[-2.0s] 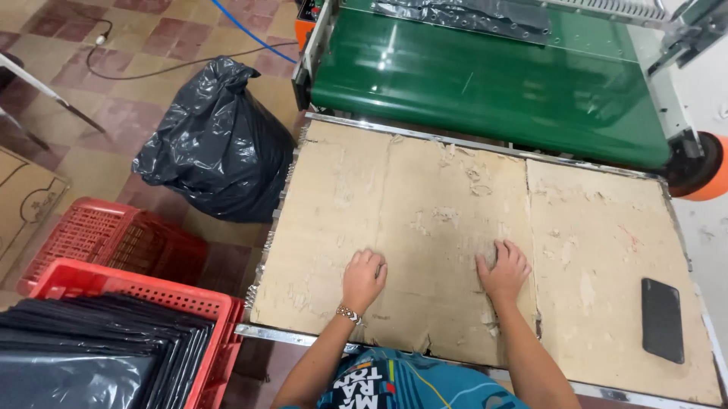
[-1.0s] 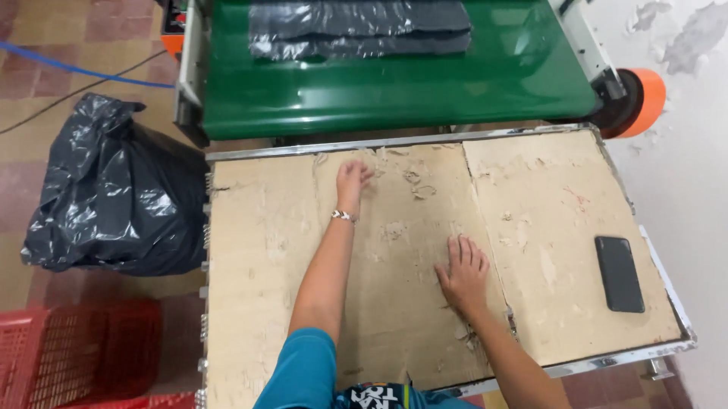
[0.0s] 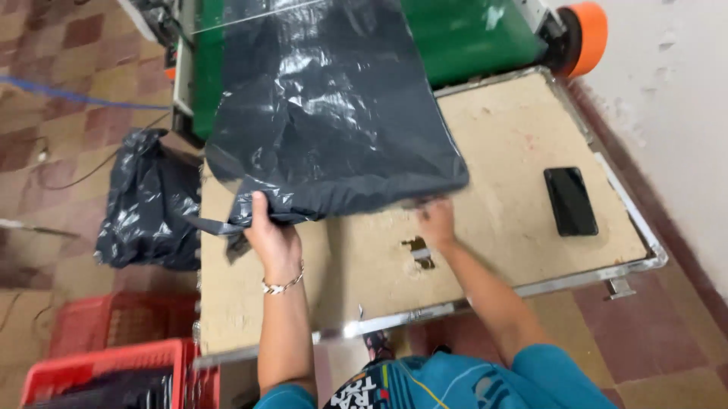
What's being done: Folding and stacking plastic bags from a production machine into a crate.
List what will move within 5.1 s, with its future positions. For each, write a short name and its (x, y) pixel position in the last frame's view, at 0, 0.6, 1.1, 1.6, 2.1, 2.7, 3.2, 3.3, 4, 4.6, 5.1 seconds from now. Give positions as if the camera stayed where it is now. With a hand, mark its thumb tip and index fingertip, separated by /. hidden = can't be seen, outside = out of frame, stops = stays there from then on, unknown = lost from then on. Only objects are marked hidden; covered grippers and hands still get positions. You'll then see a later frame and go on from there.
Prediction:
black plastic bag bundle: (330, 114) (399, 281) (330, 188) (300, 188) (298, 199) (299, 199) (298, 194) (286, 197) (308, 165) (322, 143) (311, 128)
left hand: (254, 185)/(252, 188) (61, 379)/(43, 377) (223, 121)/(178, 93) (244, 282)/(237, 287) (236, 281)/(229, 284) (231, 290)/(229, 291) (238, 319)/(212, 315) (277, 316)/(258, 301) (295, 202)/(276, 187) (311, 165)/(296, 148) (303, 156)/(293, 143)
right hand: (416, 208)/(423, 212) (524, 336)/(508, 327) (458, 129)/(455, 118) (459, 209)/(469, 206) (479, 227)/(482, 227) (489, 230)/(496, 235) (496, 275)/(512, 265) (435, 275)/(440, 255) (372, 200)/(381, 170) (411, 99)/(441, 85) (416, 96)/(423, 92)

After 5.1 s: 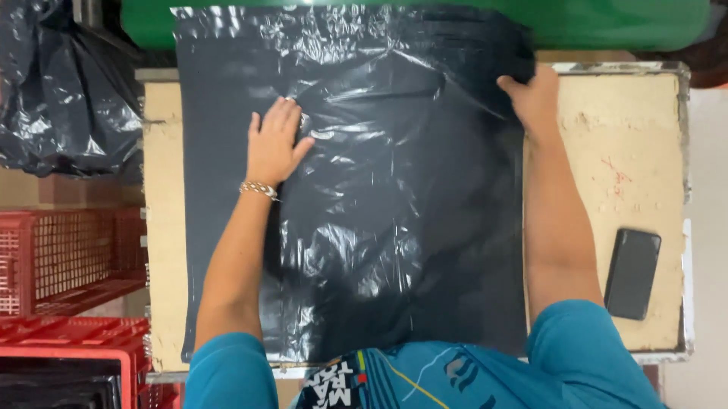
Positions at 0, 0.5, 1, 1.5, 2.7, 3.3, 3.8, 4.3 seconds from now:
black plastic bag bundle: (355, 182) (363, 221) (362, 231) (360, 236) (363, 260) (364, 262) (367, 255) (374, 253)
left hand: (312, 138)/(299, 108) (240, 155)/(231, 127) (177, 165)/(163, 139) (275, 151)/(257, 116) (209, 310)/(205, 314) (287, 305)/(275, 300) (260, 295)/(220, 270) (374, 255)/(359, 211)
right hand: (502, 80)/(513, 76) (523, 164)/(516, 167) (525, 170)/(512, 173) (452, 155)/(457, 125) (518, 291)/(514, 300) (413, 290)/(433, 274) (440, 277)/(467, 240) (366, 242)/(385, 202)

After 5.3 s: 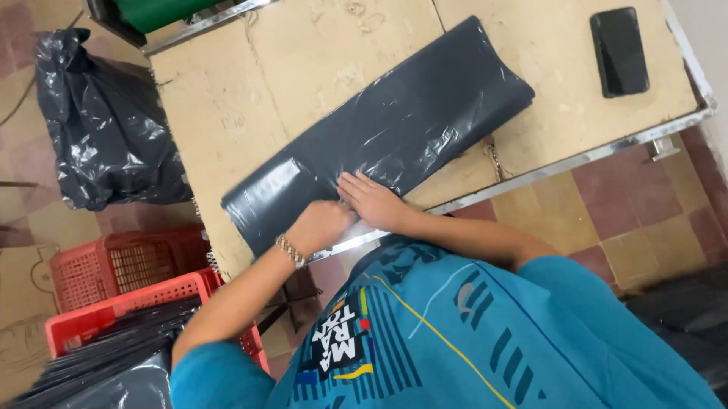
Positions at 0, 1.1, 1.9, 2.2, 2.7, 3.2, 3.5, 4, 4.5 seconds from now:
black plastic bag bundle: (381, 142) (445, 124) (467, 144) (436, 187) (321, 361) outside outside outside outside
left hand: (348, 224)/(342, 226) (378, 134)/(374, 140) (474, 131)/(466, 110) (432, 265)/(407, 258) outside outside outside outside outside
right hand: (351, 212)/(338, 189) (474, 173)/(454, 185) (531, 164)/(536, 132) (461, 165)/(453, 149) (368, 324)/(345, 311) (111, 407)/(101, 394) (111, 393)/(104, 379) outside/(122, 378) outside/(142, 361)

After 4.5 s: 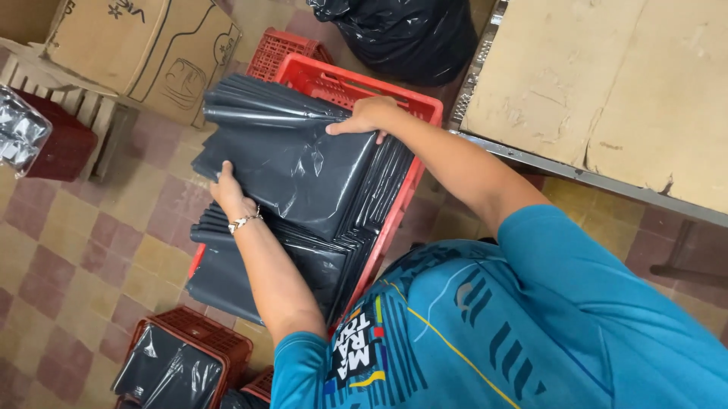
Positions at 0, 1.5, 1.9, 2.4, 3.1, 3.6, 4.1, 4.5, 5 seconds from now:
black plastic bag bundle: (287, 157) (324, 174) (318, 167) (298, 152) (249, 154) stops
left hand: (230, 155)/(217, 169) (285, 86)/(246, 86) (285, 89)/(243, 86) (300, 116)/(259, 99) (596, 258)/(594, 243) (720, 46)/(707, 43) outside outside outside
right hand: (326, 132)/(360, 120) (321, 205)/(301, 142) (318, 206)/(300, 144) (431, 152)/(432, 138) outside outside outside outside outside

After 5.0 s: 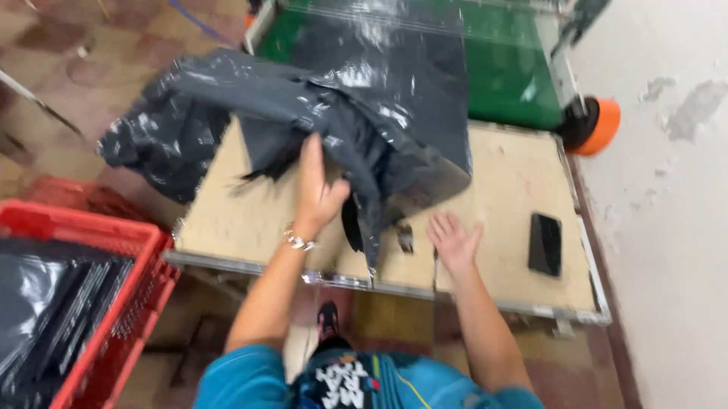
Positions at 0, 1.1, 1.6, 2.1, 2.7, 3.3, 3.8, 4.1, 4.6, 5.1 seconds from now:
black plastic bag bundle: (364, 119) (337, 203) (329, 214) (319, 249) (361, 132) (353, 149) (342, 176) stops
left hand: (348, 178)/(317, 135) (223, 248)/(219, 254) (182, 260)/(177, 273) (65, 266)/(69, 276) (244, 176)/(229, 185) (216, 215)/(210, 221) (211, 252)/(191, 252) (304, 222)/(300, 202) (317, 167)/(313, 147) (323, 150)/(316, 134)
right hand: (481, 221)/(449, 212) (446, 190)/(434, 192) (456, 274)/(477, 250) (578, 311)/(582, 298) (464, 203)/(481, 210) (469, 244)/(478, 254) (459, 291)/(476, 294) (348, 240)/(355, 219) (361, 178)/(367, 158) (430, 138)/(451, 134)

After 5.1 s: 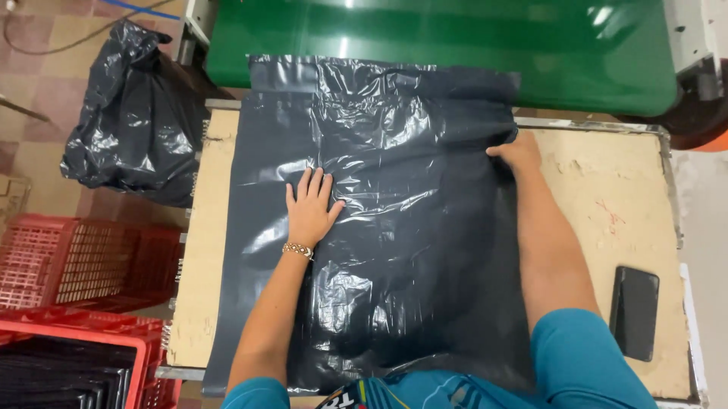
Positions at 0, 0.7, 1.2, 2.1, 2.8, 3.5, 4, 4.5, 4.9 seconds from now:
black plastic bag bundle: (375, 227) (379, 255) (373, 275) (376, 258) (373, 292) (377, 291) (375, 298) (375, 292) (379, 288)
left hand: (343, 202)/(330, 176) (309, 211)/(293, 197) (223, 194)/(211, 178) (236, 168)/(231, 164) (230, 294)/(239, 282) (233, 314)/(231, 318) (337, 335)/(323, 303) (273, 319)/(238, 297) (397, 276)/(391, 242)
right hand: (484, 149)/(513, 137) (519, 196)/(515, 189) (523, 204)/(513, 198) (520, 171)/(518, 166) (516, 313)/(510, 294) (520, 323)/(522, 327) (399, 341)/(411, 303) (459, 334)/(489, 299) (377, 281)/(398, 241)

